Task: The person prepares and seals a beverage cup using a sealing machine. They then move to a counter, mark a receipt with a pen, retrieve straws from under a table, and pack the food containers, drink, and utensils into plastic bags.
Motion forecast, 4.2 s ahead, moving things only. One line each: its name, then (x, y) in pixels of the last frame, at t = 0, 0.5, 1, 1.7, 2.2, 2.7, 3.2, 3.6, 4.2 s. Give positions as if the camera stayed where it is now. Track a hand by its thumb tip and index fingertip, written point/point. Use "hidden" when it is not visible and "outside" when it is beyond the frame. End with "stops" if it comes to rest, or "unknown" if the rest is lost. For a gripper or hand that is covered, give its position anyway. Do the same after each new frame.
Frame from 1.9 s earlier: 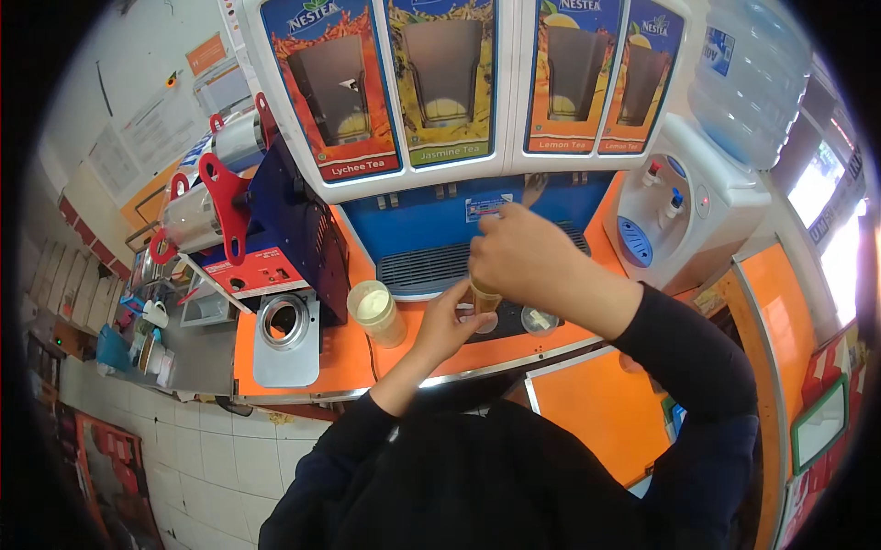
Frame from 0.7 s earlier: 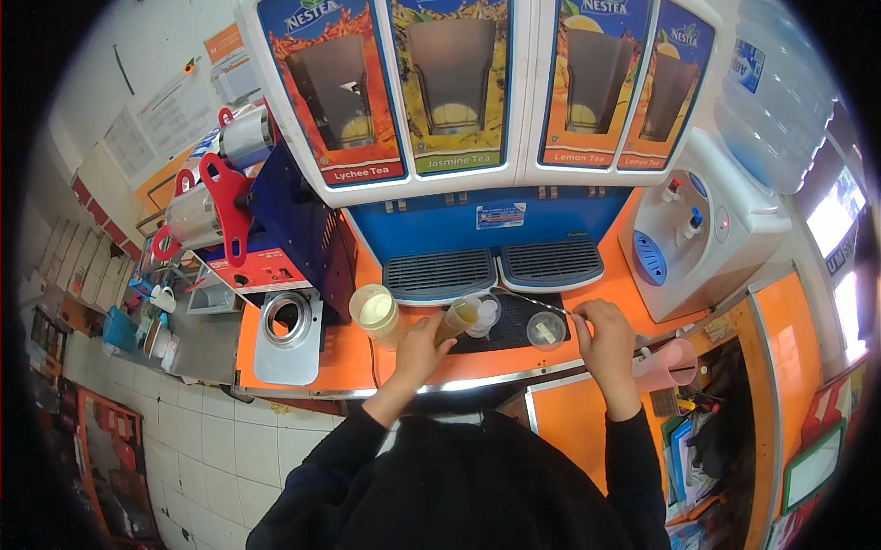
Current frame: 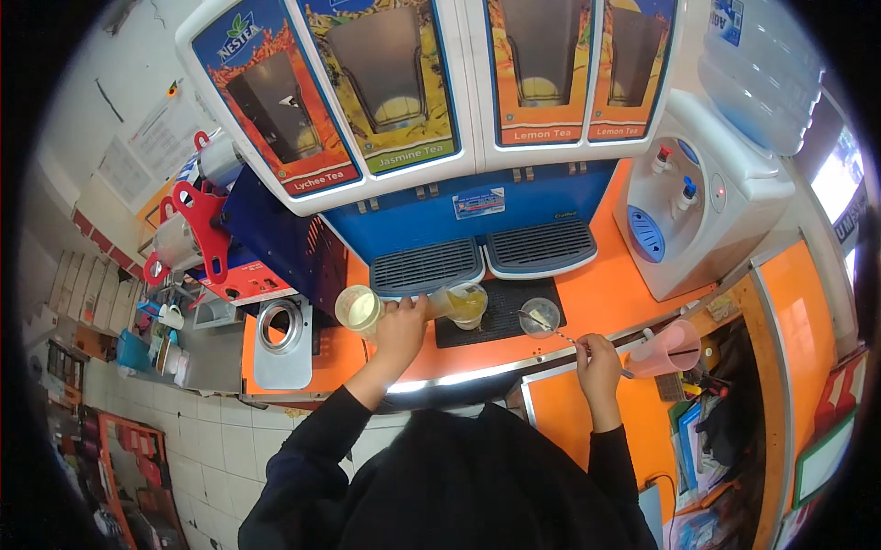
small clear measuring cup: (440, 302) (436, 299) (445, 296) (415, 305) (641, 235) (652, 226) stops
long metal bar spoon: (567, 340) (570, 342) (576, 350) (566, 351) (578, 366) stops
left hand: (422, 324)/(421, 298) (416, 317)/(417, 295) (421, 305)/(427, 285) (430, 327)/(419, 304) (630, 258)/(629, 236) (652, 241)/(648, 215) (651, 241)/(648, 217) (654, 247)/(647, 222) (651, 247)/(645, 226)
right hand: (580, 346)/(584, 345) (580, 349)/(583, 348) (583, 359)/(584, 355) (575, 368)/(578, 362) (691, 179)/(703, 136) (699, 159)/(697, 124) stops

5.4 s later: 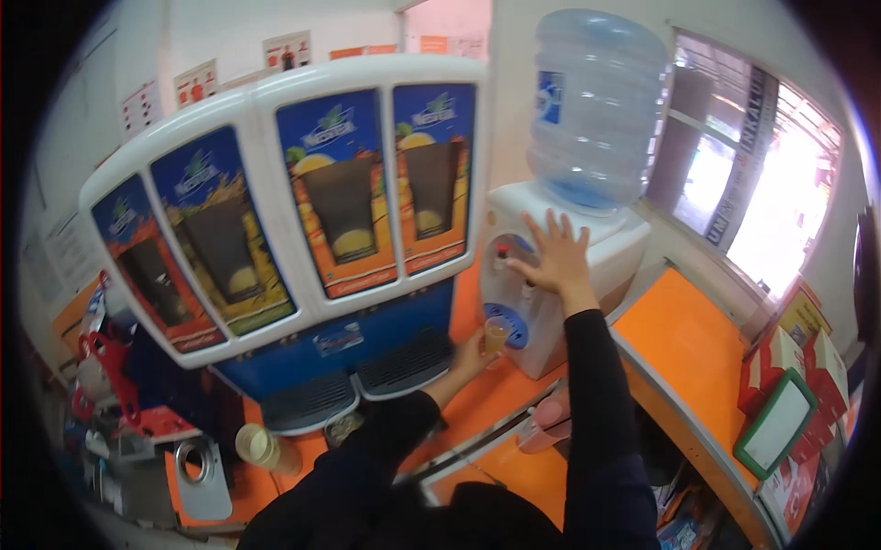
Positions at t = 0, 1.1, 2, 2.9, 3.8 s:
small clear measuring cup: (494, 335) (324, 439) (308, 417) (306, 462) (308, 460)
long metal bar spoon: (469, 458) (469, 458) (469, 458) (416, 416) (355, 375)
left hand: (503, 355)/(494, 333) (325, 456)/(314, 432) (319, 416)/(320, 401) (327, 462)/(310, 454) (302, 483)/(275, 474)

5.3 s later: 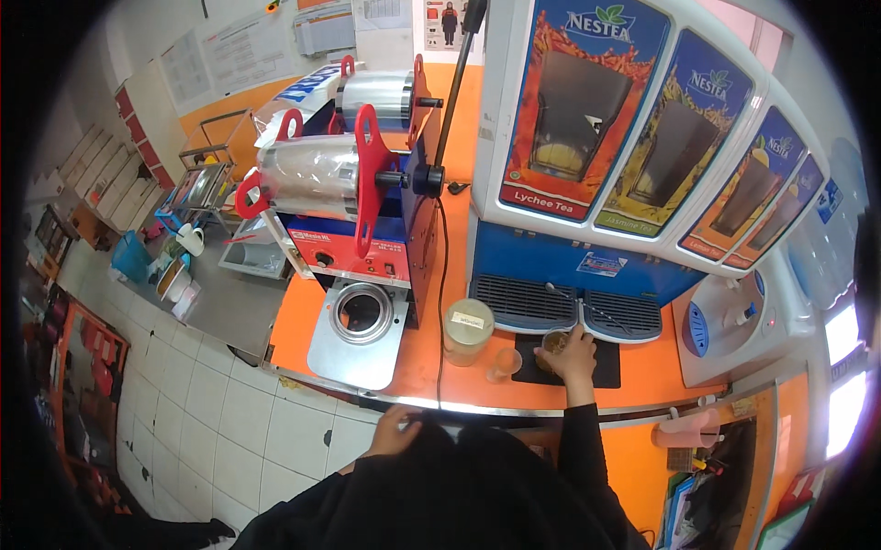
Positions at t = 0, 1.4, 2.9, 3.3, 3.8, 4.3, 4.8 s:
clear plastic drink cup: (556, 349) (371, 308) (353, 309) stops
metal sliding cup tray of the sealer: (357, 334) (357, 334) (357, 334) (359, 337) (369, 311) (398, 284) hidden
black sealer lever handle: (471, 21) (471, 21) hidden hidden hidden (490, 11) (457, 43)
left hand: (419, 423)/(418, 412) (310, 390)/(311, 376) (335, 382)/(330, 366) (354, 381)/(351, 359) (365, 346)/(366, 339) (390, 296)/(387, 291) (380, 306)/(382, 305)
right hand: (539, 353)/(573, 327) (364, 321)/(386, 287) (294, 182)/(279, 134) (305, 195)/(294, 144) (299, 260)/(283, 202) outside (478, 26)/(498, 36)

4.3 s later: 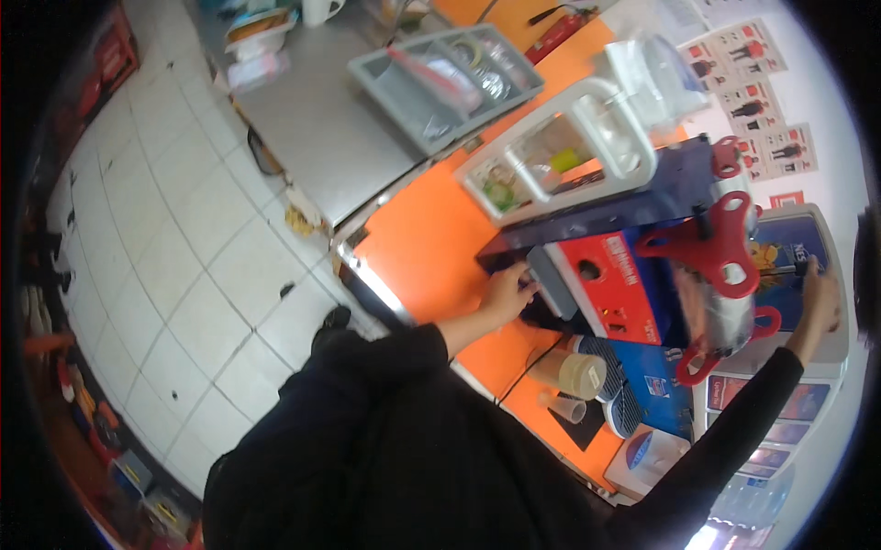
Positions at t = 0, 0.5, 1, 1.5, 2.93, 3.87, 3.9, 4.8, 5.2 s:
clear plastic drink cup: (540, 310) (540, 310) (540, 310) (540, 310) (540, 310) (467, 360) (419, 373) hidden hidden
metal sliding cup tray of the sealer: (551, 282) hidden hidden hidden (499, 316) hidden hidden hidden hidden
black sealer lever handle: (807, 269) (799, 332) (656, 422) (618, 423) (833, 310) hidden hidden hidden hidden
left hand: (535, 286)/(531, 275) (517, 283)/(513, 279) (507, 279)/(501, 277) (507, 273)/(500, 277) (433, 347)/(443, 334) (360, 305)/(400, 308) (332, 309)/(378, 309) unknown
right hand: (817, 259)/(833, 261) (807, 321)/(802, 332) (657, 434)/(639, 423) (604, 443)/(592, 424) (692, 320)/(731, 294) (441, 386)/(462, 354) (397, 397)/(400, 365) unknown

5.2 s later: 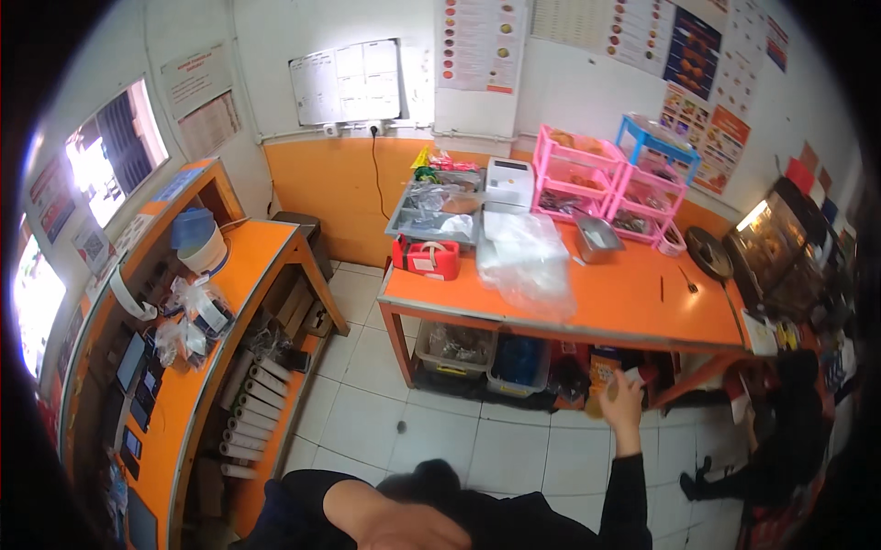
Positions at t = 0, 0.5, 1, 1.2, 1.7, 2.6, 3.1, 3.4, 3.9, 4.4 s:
clear plastic drink cup: (603, 399) (593, 279) (592, 262) stops
clear plastic drink bag: hidden hidden (408, 197) (412, 211) (419, 217) (469, 134) (517, 151) (535, 132) (539, 141) (460, 238)
left hand: outside (396, 200)/(410, 195) (399, 208)/(399, 205) (411, 232)/(408, 216) (422, 237)/(423, 221) (455, 178)/(450, 159) (500, 168)/(497, 163) (521, 120)/(520, 122) (540, 155)/(547, 153) (450, 235)/(450, 235)
right hand: (602, 394)/(618, 372) (592, 279)/(605, 262) (419, 244)/(420, 246) (425, 244)/(426, 240) (427, 240)/(432, 241) (485, 127)/(478, 126) (555, 147)/(551, 146) (597, 179)/(598, 183) (575, 183)/(594, 174) (454, 227)/(458, 231)

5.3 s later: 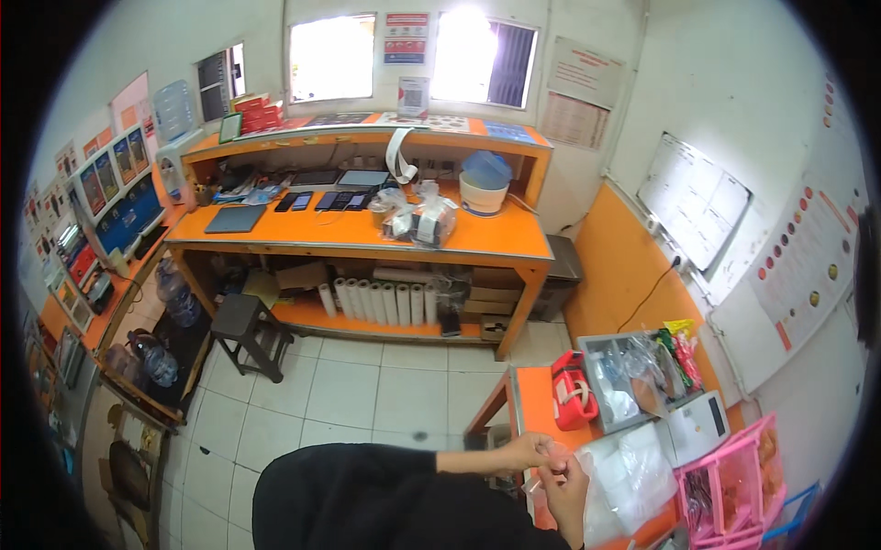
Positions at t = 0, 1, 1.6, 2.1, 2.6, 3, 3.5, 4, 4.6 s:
clear plastic drink bag: (545, 481) outside outside outside outside outside outside outside outside
left hand: (563, 464)/(554, 460) outside outside outside outside outside outside outside outside
right hand: (544, 466)/(548, 471) outside outside outside outside outside outside outside outside

